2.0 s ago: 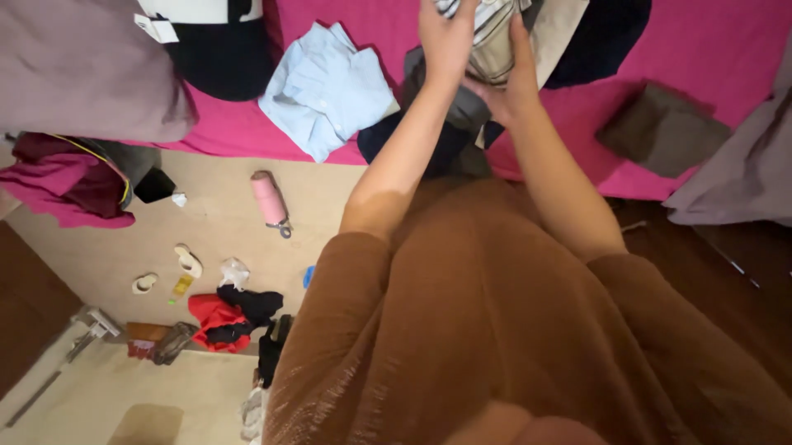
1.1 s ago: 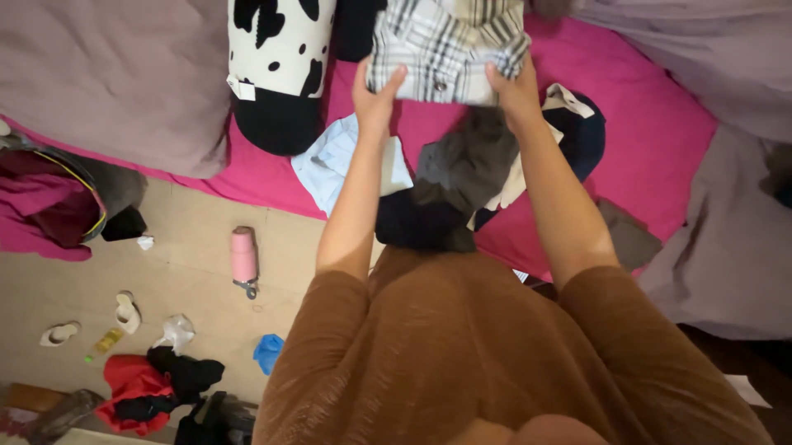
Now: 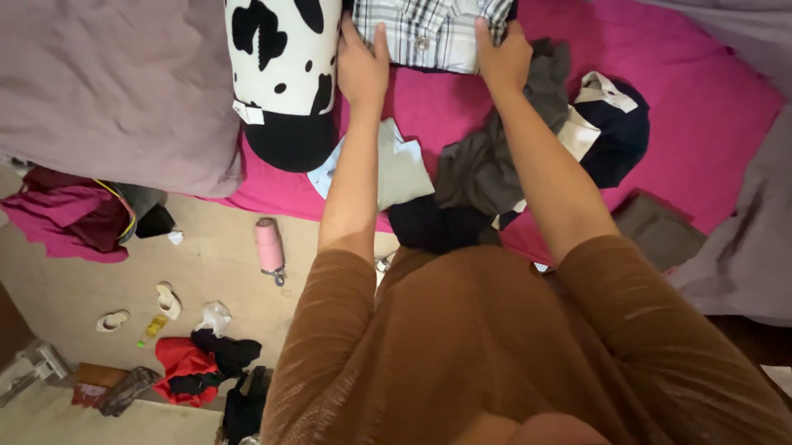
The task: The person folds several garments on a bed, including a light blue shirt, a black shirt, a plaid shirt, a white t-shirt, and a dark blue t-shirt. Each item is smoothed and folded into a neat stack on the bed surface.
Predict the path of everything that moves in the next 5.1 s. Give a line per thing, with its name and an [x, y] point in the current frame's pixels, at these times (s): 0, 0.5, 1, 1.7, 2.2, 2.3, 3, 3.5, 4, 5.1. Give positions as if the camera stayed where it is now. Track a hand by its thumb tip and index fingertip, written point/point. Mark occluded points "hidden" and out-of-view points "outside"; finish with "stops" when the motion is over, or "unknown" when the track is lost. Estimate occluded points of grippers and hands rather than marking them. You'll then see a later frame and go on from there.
plaid shirt: [431, 22] [413, 42] stops
white t-shirt: [574, 136] [574, 136] [574, 136] [530, 169] [520, 164] [525, 165] [586, 220] [559, 205] [552, 218] [546, 214]
dark gray garment: [493, 148] [493, 148] [493, 148] [491, 150] [477, 148] [479, 144] [513, 114] stops
left hand: [380, 26]/[345, 12] [397, 118]/[366, 95] [436, 164]/[420, 135] [494, 226]/[486, 213] [450, 207]/[439, 200] [445, 214]/[436, 209] [512, 220]/[575, 215] [501, 220]/[544, 206] [503, 220]/[531, 201] [463, 202]/[468, 189]
right hand: [482, 20]/[497, 34] [508, 137]/[519, 139] [523, 208]/[534, 204] [524, 199]/[528, 193] [511, 192]/[526, 185] [520, 189]/[530, 182] [546, 317]/[560, 307] [620, 244]/[660, 233] [615, 288]/[643, 266] [638, 229]/[627, 225]

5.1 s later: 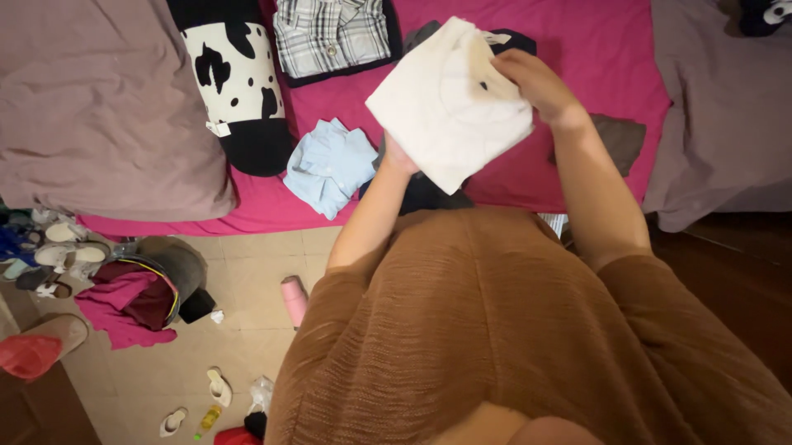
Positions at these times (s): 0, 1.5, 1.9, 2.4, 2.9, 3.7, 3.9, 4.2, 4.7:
white t-shirt: [448, 104] [454, 89] [458, 125] [451, 142] [460, 142] [473, 139] [458, 136] [451, 141] [447, 144]
left hand: [372, 107]/[377, 102] [457, 112]/[443, 88] [397, 127]/[387, 115] [402, 142]/[380, 127] [432, 136]/[423, 113] [465, 129]/[464, 116] [499, 143]/[492, 131] [485, 150]/[477, 139] [484, 151]/[486, 129]
right hand: [493, 64]/[490, 69] [467, 89]/[473, 84] [536, 99]/[540, 106] [490, 153]/[506, 148] [505, 151]/[517, 144] [523, 160]/[536, 151] [485, 157]/[491, 148] [499, 155]/[513, 147] [487, 155]/[496, 155]

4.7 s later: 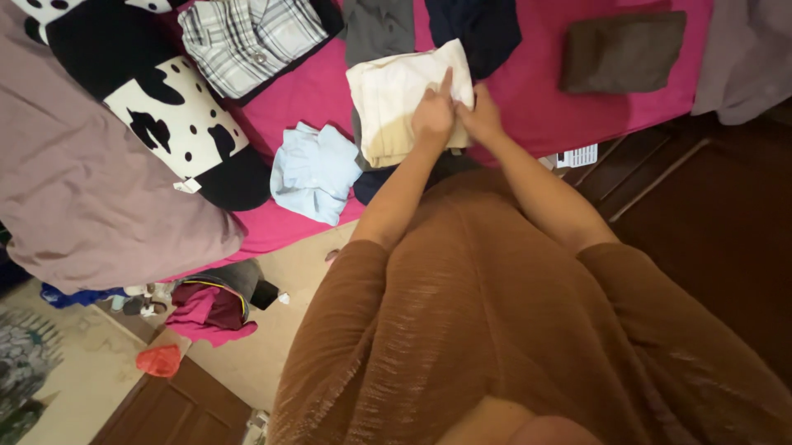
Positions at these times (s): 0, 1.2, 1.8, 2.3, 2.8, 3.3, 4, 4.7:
white t-shirt: [408, 101] [379, 110] [383, 113] [391, 113] [488, 154] [497, 123] [398, 132] [390, 128]
left hand: [452, 97]/[449, 67] [354, 101]/[347, 97] [390, 125]/[365, 99] [379, 124]/[330, 97] [458, 151]/[462, 109] [490, 118]/[460, 100] [370, 140]/[360, 131] [370, 139]/[337, 145]
right hand: [457, 100]/[470, 94] [388, 129]/[409, 116] [390, 130]/[411, 122] [407, 128]/[417, 117] [506, 143]/[495, 122] [534, 110]/[552, 94] [436, 86]/[445, 94] [420, 101]/[426, 72]

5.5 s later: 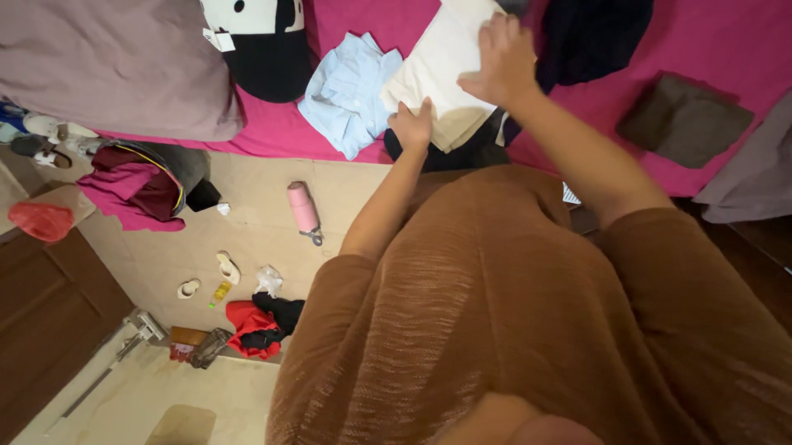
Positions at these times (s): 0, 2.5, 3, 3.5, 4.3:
white t-shirt: [443, 72] [464, 87] [466, 88] [456, 80] [443, 82]
left hand: [427, 96]/[400, 102] [404, 95]/[404, 86] [423, 115]/[425, 111] [371, 99]/[378, 62] [472, 57]/[458, 73]

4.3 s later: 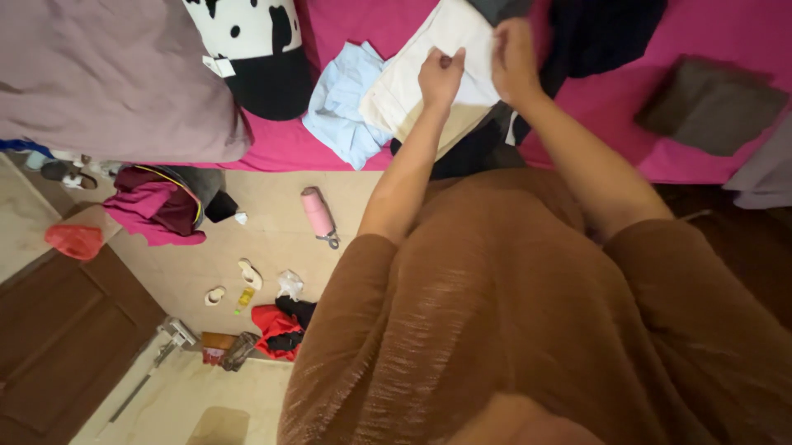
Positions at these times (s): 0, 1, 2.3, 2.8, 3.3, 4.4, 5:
white t-shirt: [433, 77] [399, 99] [367, 28] outside outside outside outside
navy shirt with cream collar: [601, 33] [601, 33] [601, 33] [601, 33] [601, 33] [601, 33] [567, 56]
left hand: [462, 48]/[449, 66] [423, 88]/[393, 79] [350, 42]/[339, 27] outside outside [346, 15]/outside [527, 55]/[545, 50]
right hand: [501, 43]/[495, 33] [421, 134]/[425, 116] [406, 21]/outside unknown

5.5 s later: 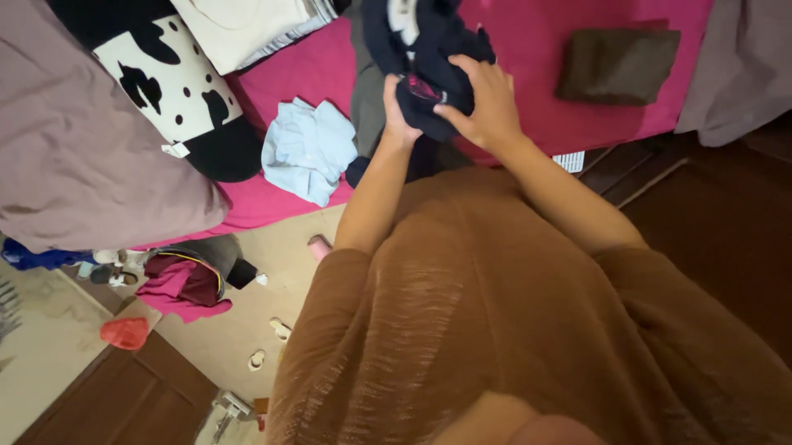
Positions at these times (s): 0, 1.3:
navy shirt with cream collar: [427, 62] [389, 65]
left hand: [385, 68]/[410, 56] [402, 93]/[366, 87]
right hand: [438, 105]/[453, 62] [393, 60]/[420, 33]

